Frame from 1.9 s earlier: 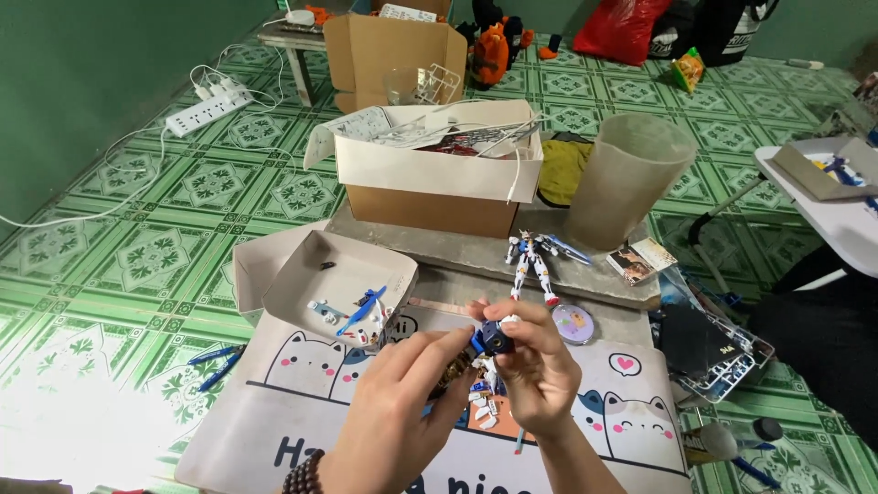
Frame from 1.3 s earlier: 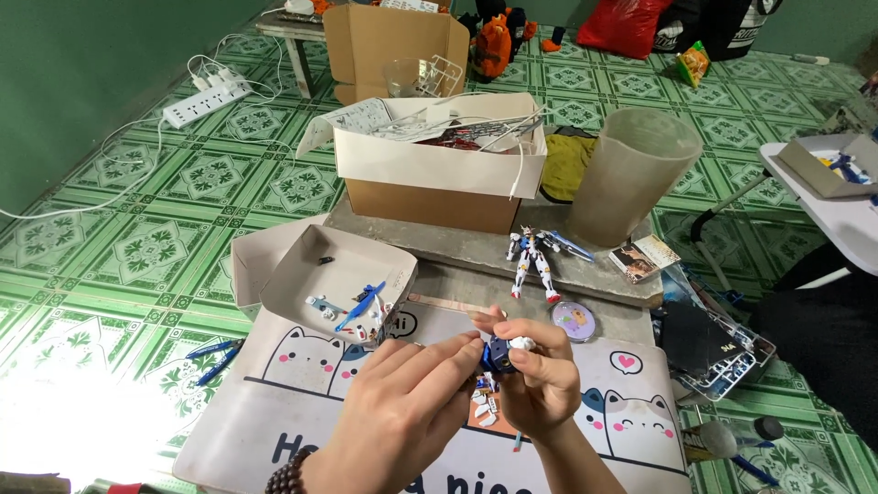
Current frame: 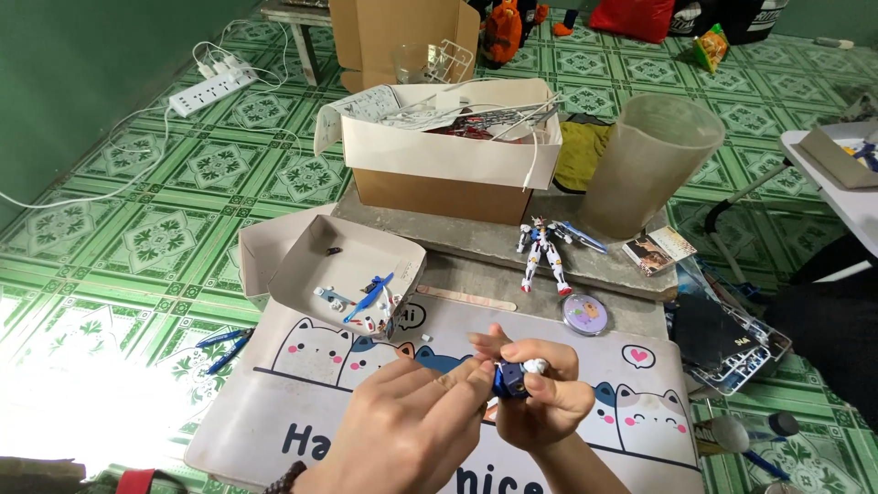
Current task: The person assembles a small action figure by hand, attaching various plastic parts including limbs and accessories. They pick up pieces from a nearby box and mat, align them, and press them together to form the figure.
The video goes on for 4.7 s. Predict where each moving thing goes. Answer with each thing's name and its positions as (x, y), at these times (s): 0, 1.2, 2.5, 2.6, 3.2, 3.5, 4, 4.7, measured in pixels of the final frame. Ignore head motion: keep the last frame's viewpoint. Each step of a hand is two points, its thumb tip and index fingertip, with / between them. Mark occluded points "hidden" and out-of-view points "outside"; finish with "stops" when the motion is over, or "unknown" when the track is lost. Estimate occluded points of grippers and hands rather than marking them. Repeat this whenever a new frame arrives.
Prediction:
dark blue figure torso with white head: (514, 377) (505, 372) (520, 361) (517, 363) (501, 339) (470, 333) (452, 335) (466, 321)
gold figure lower body with blue and white waist: (491, 383) (477, 376) (469, 394) (461, 394) (472, 363) (413, 349) (373, 351) (374, 338)
left hand: (470, 408)/(481, 371) (461, 396)/(468, 373) (474, 395)/(485, 368) (472, 398)/(487, 365) (461, 373)/(473, 333) (431, 353)/(435, 335) (421, 349)/(419, 332) (424, 351)/(418, 318)
right hand: (500, 378)/(534, 380) (488, 383)/(504, 362) (516, 384)/(522, 342) (516, 387)/(514, 344) (496, 372)/(486, 325) (461, 362)/(451, 317) (456, 354)/(442, 319) (466, 346)/(458, 307)

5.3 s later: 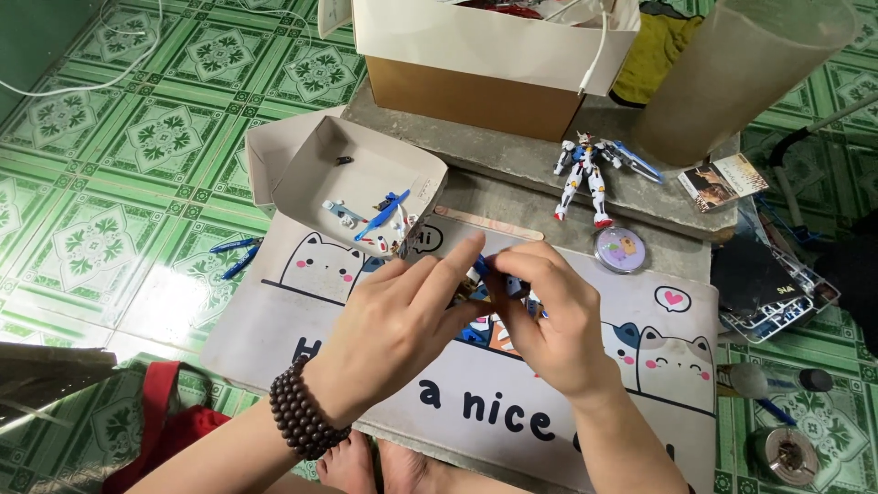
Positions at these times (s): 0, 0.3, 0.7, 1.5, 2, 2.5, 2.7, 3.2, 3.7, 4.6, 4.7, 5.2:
dark blue figure torso with white head: (512, 284) (513, 283) (504, 295) (546, 276) (514, 277) (502, 280) (512, 264) (515, 280) (501, 285) (518, 285) (520, 287) (544, 253)
gold figure lower body with blue and white waist: (471, 279) (470, 275) (474, 281) (462, 280) (453, 333) stops
left hand: (479, 305)/(475, 232) (479, 298)/(481, 252) (474, 303)/(477, 258) (472, 288)/(477, 258) (460, 265)/(468, 259) (473, 265)/(472, 271) (478, 270)/(473, 266) (495, 301)/(498, 294) (483, 295)/(481, 306) (492, 327)/(504, 295) (486, 321)/(509, 297) (432, 333)/(439, 281)
right hand: (498, 294)/(494, 263) (487, 283)/(491, 263) (484, 292)/(487, 269) (517, 260)/(519, 250) (486, 262)/(478, 258) (474, 265)/(466, 260) (482, 294)/(483, 233) (490, 319)/(497, 239) (483, 318)/(473, 246) (497, 304)/(488, 257) (503, 307)/(495, 261) (560, 264)/(533, 206)

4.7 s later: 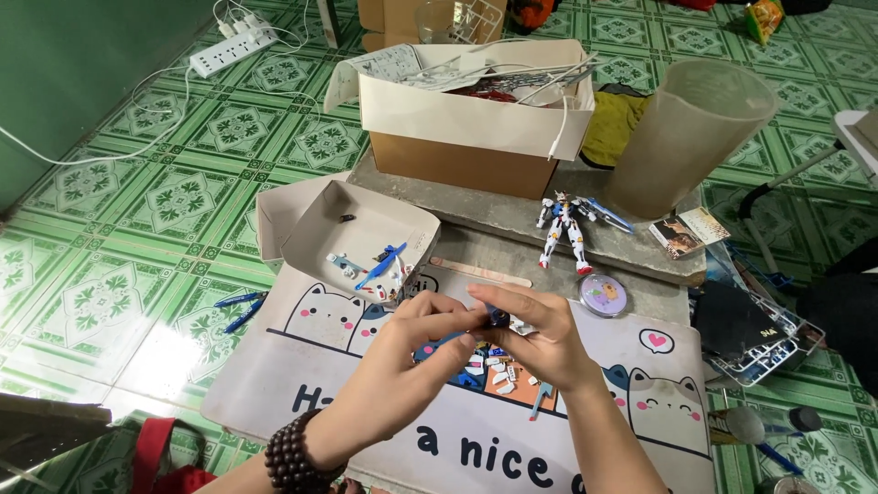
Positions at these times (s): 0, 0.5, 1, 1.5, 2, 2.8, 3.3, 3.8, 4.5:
dark blue figure torso with white head: (499, 318) (516, 287) (486, 286) (488, 295) (498, 304) (490, 317) (494, 329) (502, 342) (486, 343)
gold figure lower body with blue and white waist: (438, 355) (438, 355) (427, 354) (463, 293) (508, 307) (517, 326) (526, 348) (578, 354) (513, 335)
left hand: (468, 346)/(488, 326) (425, 371)/(430, 321) (427, 370)/(432, 336) (443, 323)/(450, 278) (463, 347)/(473, 303) (463, 353)/(467, 321) (462, 367)/(476, 333) (461, 381)/(490, 352) (449, 397)/(473, 369)
right hand: (486, 339)/(475, 295) (530, 296)/(504, 248) (497, 297)/(472, 265) (497, 307)/(479, 281) (501, 319)/(488, 293) (487, 330)/(477, 309) (492, 344)/(483, 316) (505, 357)/(497, 333) (498, 356)/(478, 336)

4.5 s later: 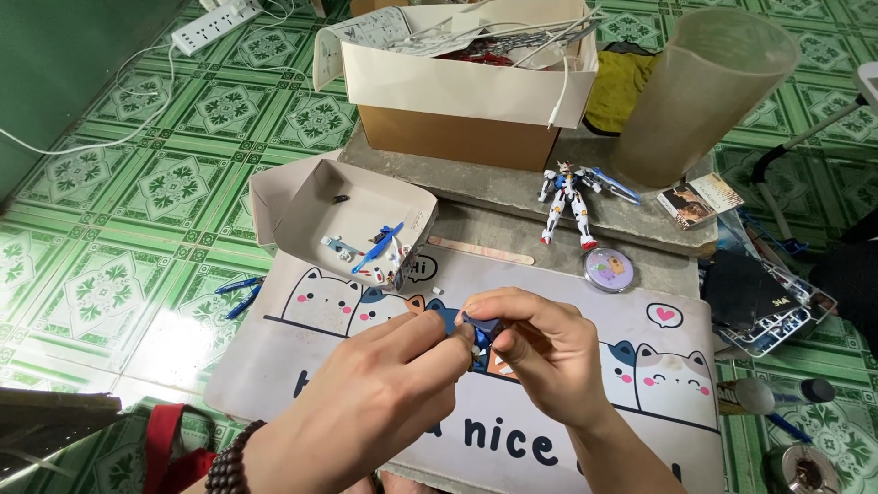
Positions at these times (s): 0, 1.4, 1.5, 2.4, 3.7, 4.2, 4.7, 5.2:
dark blue figure torso with white head: (481, 327) (492, 332) (485, 348) (476, 356) (479, 316) (472, 326) (474, 310) (475, 307)
gold figure lower body with blue and white waist: (472, 351) (441, 361) (439, 364) (456, 378) (443, 331) (444, 342) (440, 331) (438, 328)
left hand: (443, 385)/(467, 356) (468, 376)/(460, 374) (466, 370)/(457, 397) (465, 381)/(463, 421) (456, 347)/(455, 328) (458, 356)/(451, 344) (459, 343)/(456, 346) (462, 340)/(462, 318)
right hand: (494, 341)/(473, 319) (515, 358)/(484, 315) (495, 366)/(480, 335) (481, 364)/(459, 353) (483, 345)/(465, 313) (493, 327)/(465, 314) (493, 318)/(501, 284) (485, 325)/(501, 319)

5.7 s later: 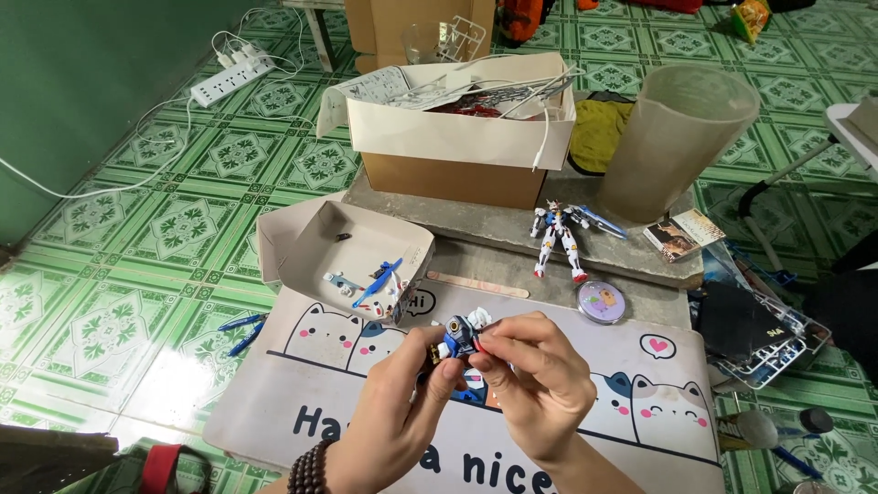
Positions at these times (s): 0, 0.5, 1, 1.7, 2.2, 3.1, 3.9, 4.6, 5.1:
dark blue figure torso with white head: (464, 332) (463, 328) (466, 326) (468, 333) (464, 338) (474, 338) (487, 324) stops
gold figure lower body with blue and white waist: (434, 355) (434, 354) (438, 352) (438, 359) (437, 362) (443, 366) (467, 367) stops
left hand: (458, 366)/(457, 342) (460, 364)/(461, 367) (458, 355)/(462, 375) (458, 366)/(453, 383) (459, 363)/(456, 383) (467, 371)/(463, 384) (481, 376)/(475, 367) (480, 372)/(481, 362) (486, 384)/(475, 353)
right hand: (475, 360)/(482, 343) (478, 354)/(476, 337) (482, 348)/(475, 332) (477, 360)/(477, 347) (474, 357)/(495, 345) (489, 367)/(515, 352) (489, 343)/(475, 297) (487, 342)/(478, 306) (495, 343)/(487, 297)

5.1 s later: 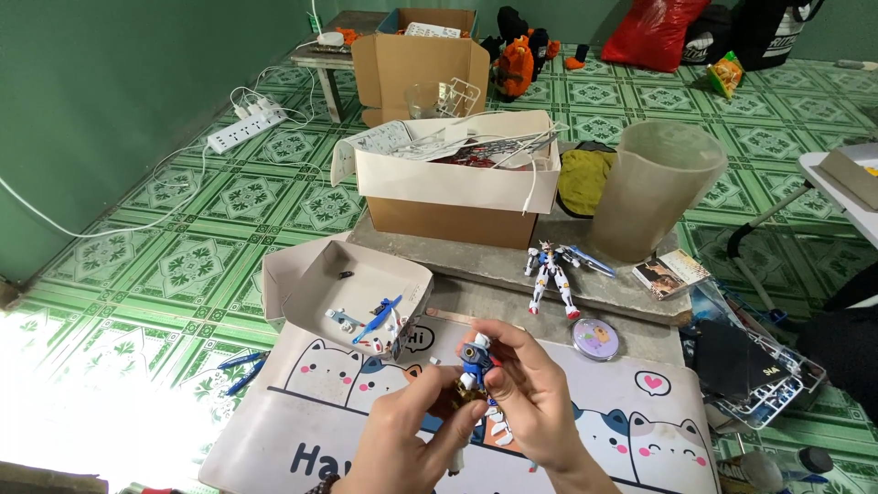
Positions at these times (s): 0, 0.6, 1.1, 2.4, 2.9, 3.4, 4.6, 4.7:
dark blue figure torso with white head: (475, 358) (505, 370) (501, 380) (477, 359) (475, 360) (472, 348) (458, 372) (451, 377)
gold figure lower body with blue and white waist: (465, 395) (472, 407) (472, 409) (446, 380) (444, 380) (448, 372) (431, 389) (424, 392)
left hand: (477, 413)/(467, 384) (484, 428)/(475, 389) (487, 428)/(472, 393) (454, 403)/(446, 377) (453, 400)/(446, 380) (456, 389)/(454, 366) (446, 405)/(422, 407) (435, 405)/(413, 408)
right hand: (485, 374)/(477, 331) (513, 386)/(515, 339) (506, 403)/(515, 357) (474, 380)/(479, 346) (468, 379)/(478, 353) (487, 373)/(470, 333) (462, 378)/(450, 367) (456, 384)/(444, 364)

